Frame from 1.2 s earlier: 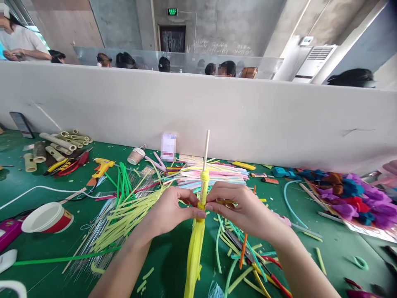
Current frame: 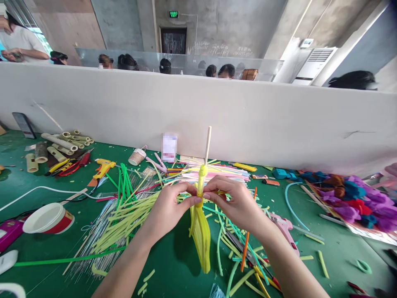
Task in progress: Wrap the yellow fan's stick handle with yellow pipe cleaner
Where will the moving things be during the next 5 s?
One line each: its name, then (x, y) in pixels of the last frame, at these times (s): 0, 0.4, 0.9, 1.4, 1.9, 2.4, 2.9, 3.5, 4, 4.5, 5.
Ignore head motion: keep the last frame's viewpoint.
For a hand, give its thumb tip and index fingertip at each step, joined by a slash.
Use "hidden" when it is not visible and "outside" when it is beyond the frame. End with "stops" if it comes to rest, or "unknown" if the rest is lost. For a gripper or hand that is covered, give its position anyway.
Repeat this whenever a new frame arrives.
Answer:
yellow fan with stick handle: (199, 219) (198, 232) (201, 223) (194, 214) (201, 246) (186, 234) (178, 230) (191, 248) (182, 240) (201, 232) (191, 232)
yellow pipe cleaner: (200, 199) (203, 205) (212, 198) (206, 191) (204, 213) (202, 198) (199, 194) (203, 202) (200, 198) (203, 211) (201, 193)
left hand: (203, 197)/(202, 198) (206, 208)/(204, 209) (191, 199)/(197, 198) (205, 196)/(203, 195) (212, 227)/(206, 230) (205, 206)/(194, 206) (204, 200)/(193, 204) (204, 211)/(204, 219) (199, 205)/(196, 211) (164, 172)/(172, 176) (205, 195)/(203, 197)
right hand: (203, 193)/(202, 196) (205, 200)/(207, 204) (199, 199)/(204, 204) (209, 190)/(203, 195) (205, 209)/(202, 213) (208, 193)/(209, 201) (208, 191)/(210, 197) (206, 199)/(204, 199) (205, 198)/(204, 199) (206, 201)/(207, 208) (206, 189)/(205, 195)

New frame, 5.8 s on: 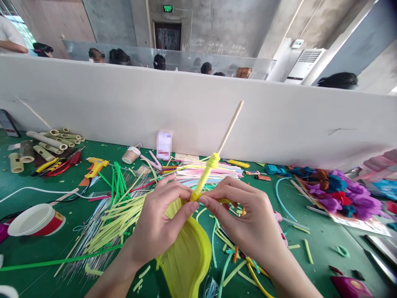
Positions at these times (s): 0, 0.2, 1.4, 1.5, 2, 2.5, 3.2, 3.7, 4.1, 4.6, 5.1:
yellow fan with stick handle: (185, 236) (186, 236) (186, 218) (185, 221) (194, 219) (188, 222) (198, 218) (189, 229) (186, 231) (186, 234) (191, 214)
yellow pipe cleaner: (205, 199) (200, 198) (200, 191) (199, 191) (199, 200) (198, 192) (204, 190) (195, 200) (195, 198) (194, 201) (196, 198)
left hand: (197, 201)/(193, 208) (199, 204)/(198, 212) (203, 195)/(202, 197) (202, 197)/(201, 202) (182, 182)/(191, 186) (201, 197)/(203, 199) (199, 195)/(198, 193) (201, 204)/(204, 207) (200, 206)/(200, 208) (200, 208)/(199, 213) (197, 205)/(197, 194)
right hand: (204, 197)/(200, 204) (203, 196)/(199, 195) (202, 190)/(197, 194) (205, 189)/(199, 194) (198, 195)/(199, 198) (202, 188)/(199, 194) (195, 191)/(198, 191) (199, 196)/(197, 200) (198, 196)/(197, 197) (198, 197)/(198, 201) (196, 195)/(197, 197)

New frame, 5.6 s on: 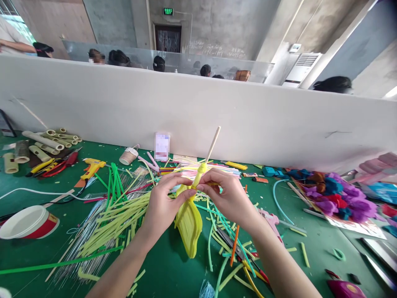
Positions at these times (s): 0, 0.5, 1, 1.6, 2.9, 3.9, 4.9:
yellow fan with stick handle: (189, 214) (184, 231) (192, 221) (191, 241) (186, 221) (188, 230) (167, 231)
yellow pipe cleaner: (194, 189) (198, 201) (202, 192) (196, 214) (192, 197) (189, 195) (184, 191)
left hand: (195, 190)/(193, 184) (199, 200)/(201, 217) (199, 200)/(196, 199) (204, 226)/(199, 216) (196, 201)/(193, 202) (197, 199)/(193, 203) (187, 185)/(186, 206)
right hand: (198, 184)/(197, 188) (200, 200)/(198, 198) (193, 197)/(198, 198) (193, 214)/(194, 214) (197, 193)/(197, 195) (190, 189)/(192, 193) (191, 182)/(187, 191)

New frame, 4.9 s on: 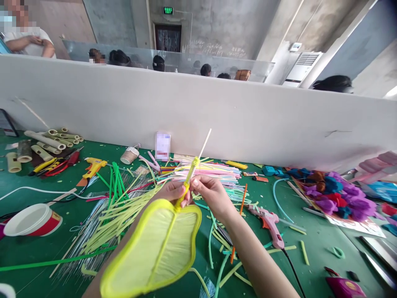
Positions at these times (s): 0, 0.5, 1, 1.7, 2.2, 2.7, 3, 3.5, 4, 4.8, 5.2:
yellow fan with stick handle: (169, 228) (170, 243) (167, 147) (172, 156) (178, 157) (146, 142) (124, 140) (134, 150) (142, 164) (137, 160) (122, 146)
yellow pipe cleaner: (185, 189) (191, 206) (195, 175) (178, 189) (179, 190) (154, 173) (138, 170) (144, 175) (153, 179) (148, 173) (145, 168)
left hand: (188, 183)/(187, 203) (192, 184)/(194, 201) (182, 186)/(185, 173) (180, 180)/(181, 179) (181, 183)/(183, 183) (158, 165)/(159, 164) (141, 159)/(142, 160) (146, 163)/(147, 162) (152, 169)/(153, 168) (156, 169)/(155, 167) (144, 160)/(143, 160)
right hand: (192, 180)/(188, 189) (204, 189)/(191, 185) (202, 185)/(198, 186) (182, 193)/(172, 197) (179, 199)/(173, 204) (179, 198)/(175, 191) (186, 173)/(183, 172) (164, 168)/(164, 164) (164, 171)/(164, 166) (125, 144)/(124, 148) (218, 128)/(215, 125)

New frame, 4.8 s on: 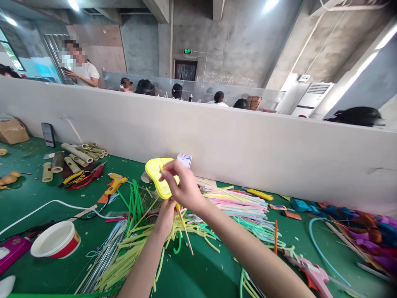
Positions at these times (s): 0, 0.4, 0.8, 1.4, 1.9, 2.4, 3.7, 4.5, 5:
yellow fan with stick handle: (163, 182) (157, 170) (191, 175) (192, 178) (194, 176) (189, 177) (183, 163) (180, 163) (156, 165)
yellow pipe cleaner: (176, 199) (177, 195) (195, 213) (210, 220) (212, 220) (214, 220) (211, 229) (210, 226) (206, 217)
yellow pipe cleaner: hidden (289, 253) (364, 288) outside outside outside outside outside (275, 271)
left hand: (181, 193)/(179, 190) (178, 187)/(174, 185) (195, 199)/(194, 194) (206, 204)/(207, 201) (208, 206)/(209, 203) (211, 209)/(210, 206) (210, 214)/(213, 221) (207, 211)/(210, 212) (208, 215)/(206, 212)
right hand: (165, 171)/(162, 173) (300, 181)/(302, 180) (275, 229)/(259, 222) (238, 260)/(231, 256) (229, 252)/(226, 243) (236, 249)/(234, 249) (214, 239)/(213, 240) (220, 242)/(215, 245) (211, 222)/(223, 240)

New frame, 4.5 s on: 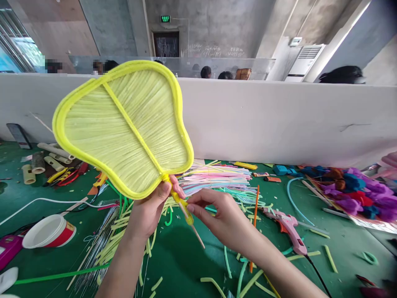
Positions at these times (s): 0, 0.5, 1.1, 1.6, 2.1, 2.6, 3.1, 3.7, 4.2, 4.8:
yellow fan with stick handle: (138, 139) (100, 141) (92, 165) (90, 190) (196, 222) (195, 219) (205, 231) (197, 226) (199, 226) (195, 225)
yellow pipe cleaner: (174, 195) (169, 186) (165, 184) hidden hidden hidden hidden hidden hidden hidden
yellow pipe cleaner: (248, 252) (232, 221) (233, 223) (188, 181) (240, 214) (278, 228) (279, 233) (267, 237) (259, 250) (250, 234)
left hand: (170, 181)/(176, 183) (170, 184)/(170, 183) (165, 181)/(165, 180) (168, 185)/(167, 183) (190, 190)/(191, 188) (198, 190)/(193, 182) (201, 194)/(199, 191) (198, 194)/(197, 193) (202, 193)/(201, 193) (206, 197)/(205, 198)
right hand: (189, 208)/(185, 210) (180, 192)/(188, 205) (181, 187)/(182, 190) (187, 183)/(194, 191) (188, 174)/(191, 181) (210, 185)/(208, 191) (208, 188)/(206, 193) (207, 201)/(203, 204) (204, 195)/(204, 199) (206, 195)/(207, 190)

